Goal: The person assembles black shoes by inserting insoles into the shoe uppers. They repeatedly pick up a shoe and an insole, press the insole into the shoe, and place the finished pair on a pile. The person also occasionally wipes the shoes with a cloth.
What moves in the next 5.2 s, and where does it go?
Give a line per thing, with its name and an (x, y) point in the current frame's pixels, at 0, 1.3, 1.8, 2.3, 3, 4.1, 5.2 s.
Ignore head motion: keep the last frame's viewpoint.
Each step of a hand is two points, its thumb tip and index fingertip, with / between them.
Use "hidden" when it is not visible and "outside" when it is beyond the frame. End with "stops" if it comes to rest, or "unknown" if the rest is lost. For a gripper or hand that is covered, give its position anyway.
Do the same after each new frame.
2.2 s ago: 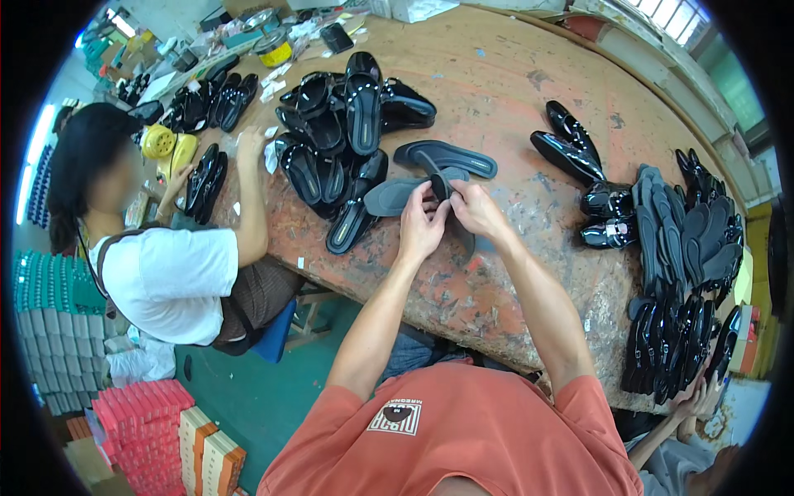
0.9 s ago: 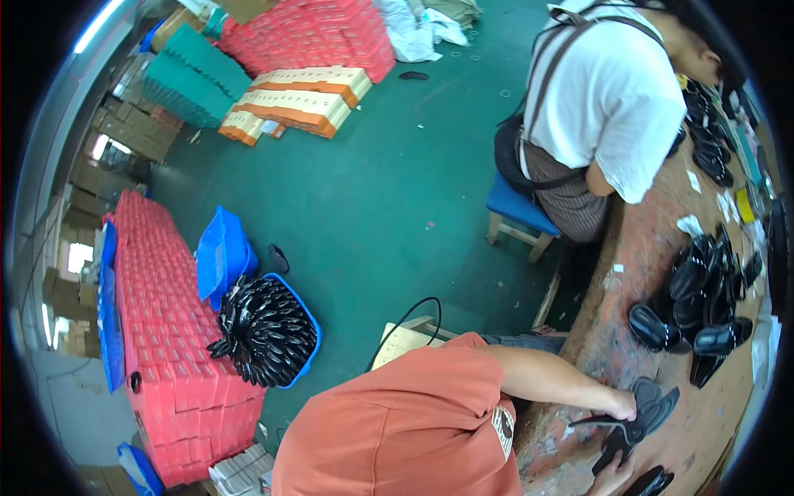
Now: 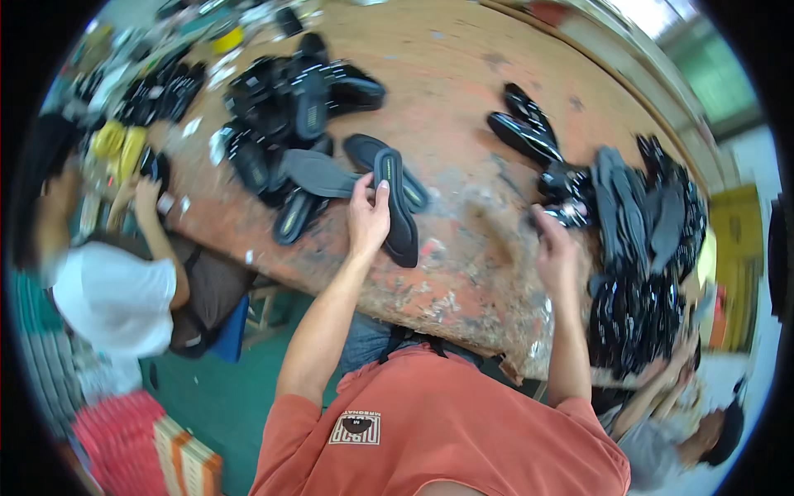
dark grey insole: (541, 223) hidden (526, 231) (503, 287) (437, 289) (434, 287) (459, 271)
grey insole: (325, 176) (338, 164) stops
glossy black shoe: (568, 215) (385, 272) (409, 289) (449, 287) (431, 287) (431, 289) (460, 271)
left hand: (380, 187)/(374, 179) (467, 278)/(446, 267) (395, 304)/(398, 290) (399, 295)/(383, 277) (390, 297)/(377, 279) (417, 313)/(442, 296) (433, 284)/(452, 236)
right hand: (545, 240)/(537, 208) (498, 180)/(512, 165) (520, 235)/(531, 216) (493, 300)/(484, 286) (437, 300)/(427, 289) (459, 295)/(465, 281) (475, 310)/(479, 291)

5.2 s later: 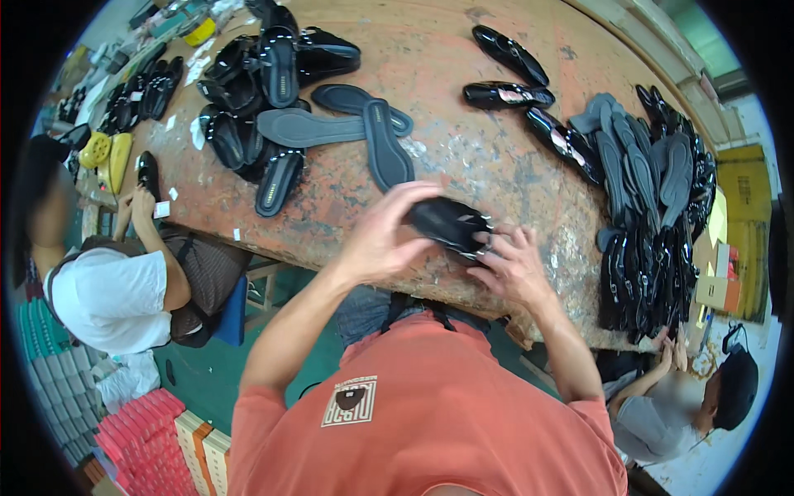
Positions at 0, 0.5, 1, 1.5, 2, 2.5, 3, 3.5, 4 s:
dark grey insole: (447, 224) (390, 198) (241, 62) (241, 62) hidden hidden hidden hidden hidden
dark grey insole: (386, 148) (386, 148) (404, 155) (505, 228) (509, 221) (529, 227) (504, 224) (448, 240) (447, 240)
glossy black shoe: (449, 226) (403, 199) (240, 62) stops
glossy black shoe: (509, 95) (509, 95) (509, 95) (507, 95) (410, 225) (454, 233) (450, 237) (443, 240) (444, 240)
left hand: (424, 243)/(440, 189) (371, 216)/(367, 165) (375, 148)/(376, 118) (490, 111)/(502, 94) (368, 218)/(382, 210) (411, 265)/(428, 253) (419, 259)/(401, 246) (417, 265)/(381, 258) (399, 250)/(383, 242)
right hand: (477, 271)/(480, 250) (480, 254)/(470, 219) (390, 153)/(409, 129) (500, 246)/(521, 237) (503, 233)/(523, 226) (523, 252)/(537, 233) (509, 235)/(496, 223) (454, 253)/(444, 243) (452, 253)/(443, 247)

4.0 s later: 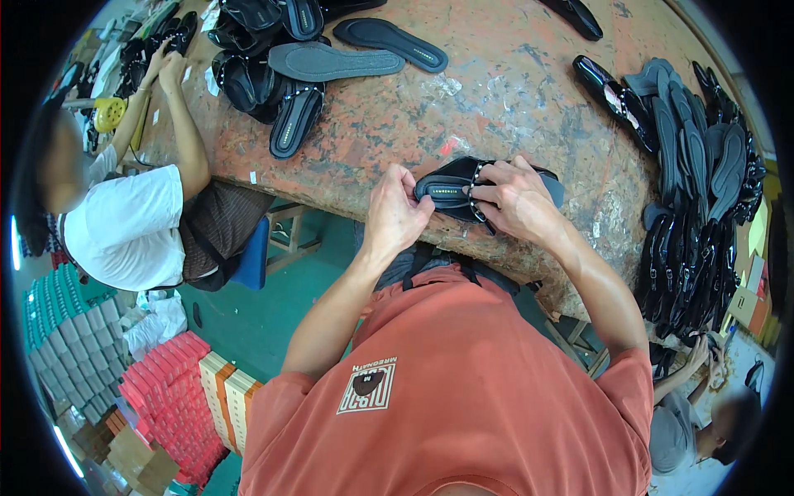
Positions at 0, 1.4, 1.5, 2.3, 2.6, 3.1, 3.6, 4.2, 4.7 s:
dark grey insole: (481, 190) (502, 186) (496, 179) (377, 70) (322, 35) (256, 11) hidden hidden hidden
dark grey insole: (391, 42) (391, 42) (391, 42) (391, 42) (391, 42) (409, 45) (575, 226) (588, 203) (497, 195)
glossy black shoe: (478, 190) (503, 186) (494, 185) (573, 196) (335, 29) (252, 3) stops
glossy black shoe: (615, 103) (615, 103) (615, 103) (615, 103) (615, 103) (615, 103) (615, 103) (455, 172) (475, 192)
left hand: (426, 197)/(409, 187) (441, 229)/(485, 191) (439, 232)/(486, 194) (545, 199)/(593, 172) (290, 73)/(248, 61) (392, 95)/(384, 70) (594, 122)/(597, 102) (418, 153)/(416, 144) (419, 207)/(405, 185)
right hand: (484, 205)/(476, 197) (511, 213)/(514, 191) (518, 209)/(518, 175) (561, 242)/(564, 207) (513, 108)/(518, 65) (400, 53)/(411, 41) (590, 247)/(577, 232) (569, 227)/(586, 209) (504, 209)/(495, 195)

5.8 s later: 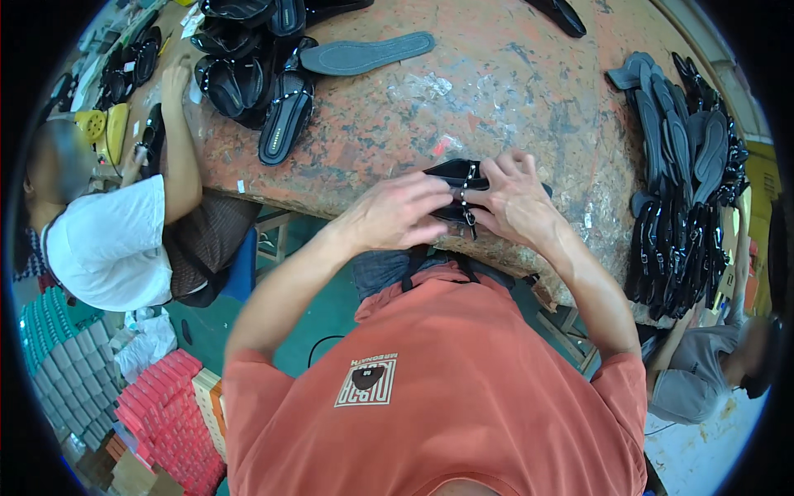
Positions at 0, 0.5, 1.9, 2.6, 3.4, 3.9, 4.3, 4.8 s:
dark grey insole: (478, 201) (485, 196) hidden (372, 119) hidden hidden hidden hidden
grey insole: (366, 53) (366, 53) (366, 53) (366, 53) (450, 92) outside stops
glossy black shoe: (471, 195) (491, 195) (500, 177) (399, 110) outside outside outside hidden
pile of studded black shoes: (253, 56) (253, 56) (253, 56) (253, 56) (253, 56) (253, 56) (266, 32) (253, 15)
left hand: (430, 222)/(441, 193) (428, 235)/(474, 208) (469, 197)/(497, 139) (315, 150)/(275, 134) (254, 59)/(194, 53) (315, 134)/(260, 117) (312, 117)/(267, 95) (266, 118)/(242, 110)
right hand: (486, 206)/(476, 184) (494, 214)/(506, 198) (516, 227)/(520, 202) (508, 187)/(506, 152) (481, 116)/(477, 90) (458, 16)/outside (354, 15)/outside outside

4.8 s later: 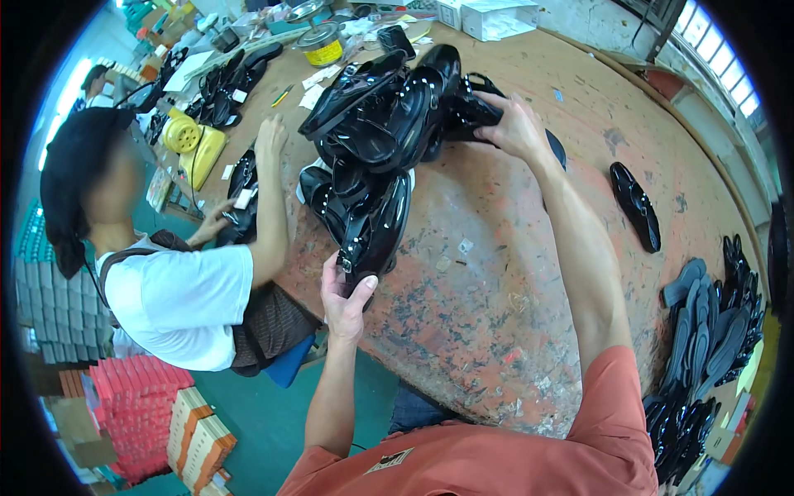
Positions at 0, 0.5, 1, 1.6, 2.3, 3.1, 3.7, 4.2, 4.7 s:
pile of studded black shoes: (382, 146) (394, 165) (379, 93) stops
stack of glossy black shoes: (679, 428) (679, 428) (679, 428) (679, 428) (640, 437) (525, 293) (498, 284) (476, 213) (474, 214)
left hand: (372, 278)/(348, 250) (420, 278)/(378, 241) (487, 318)/(472, 290) (645, 435)/(628, 389) (621, 463)/(620, 411) (463, 289)/(433, 242) (439, 310)/(398, 267) (364, 198)/(345, 173) (549, 357)/(559, 319)
right hand: (481, 134)/(477, 93) (484, 178)/(489, 140) (596, 453)/(616, 446) (677, 476)/(680, 472) (669, 442)/(664, 433) (619, 326)/(615, 308) (575, 333)/(602, 309) (502, 231)/(555, 222) (724, 303)/(735, 307)

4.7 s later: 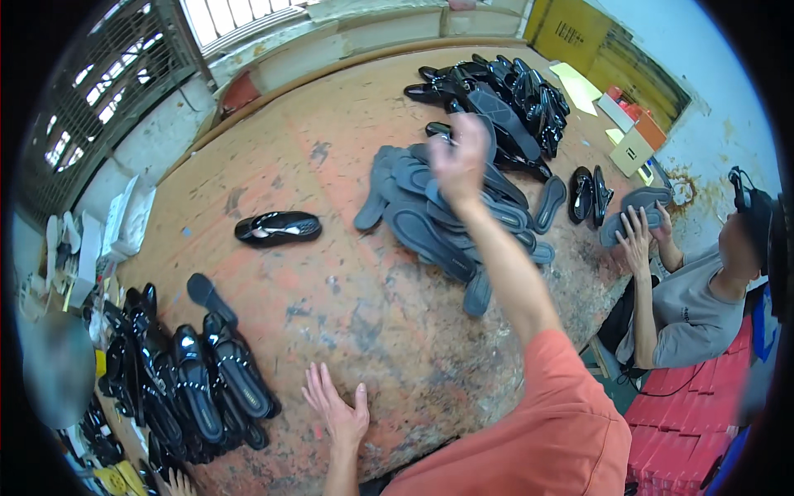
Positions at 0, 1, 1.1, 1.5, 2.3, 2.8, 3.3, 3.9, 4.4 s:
heap of black strapped shoes: (496, 105) (512, 129) (513, 131) (502, 159) (385, 234) (377, 229) stops
large stack of grey insoles: (440, 217) (440, 217) (440, 217) (449, 241) (325, 397) (327, 371) (271, 372) (456, 123) (453, 173)
left hand: (360, 389)/(325, 366) (381, 392)/(341, 371) (377, 396)/(339, 374) (372, 391)/(334, 368) (318, 398)/(298, 377) (336, 373)/(325, 350) (338, 456)/(309, 428) (474, 161)/(404, 153) (332, 436)/(298, 420)

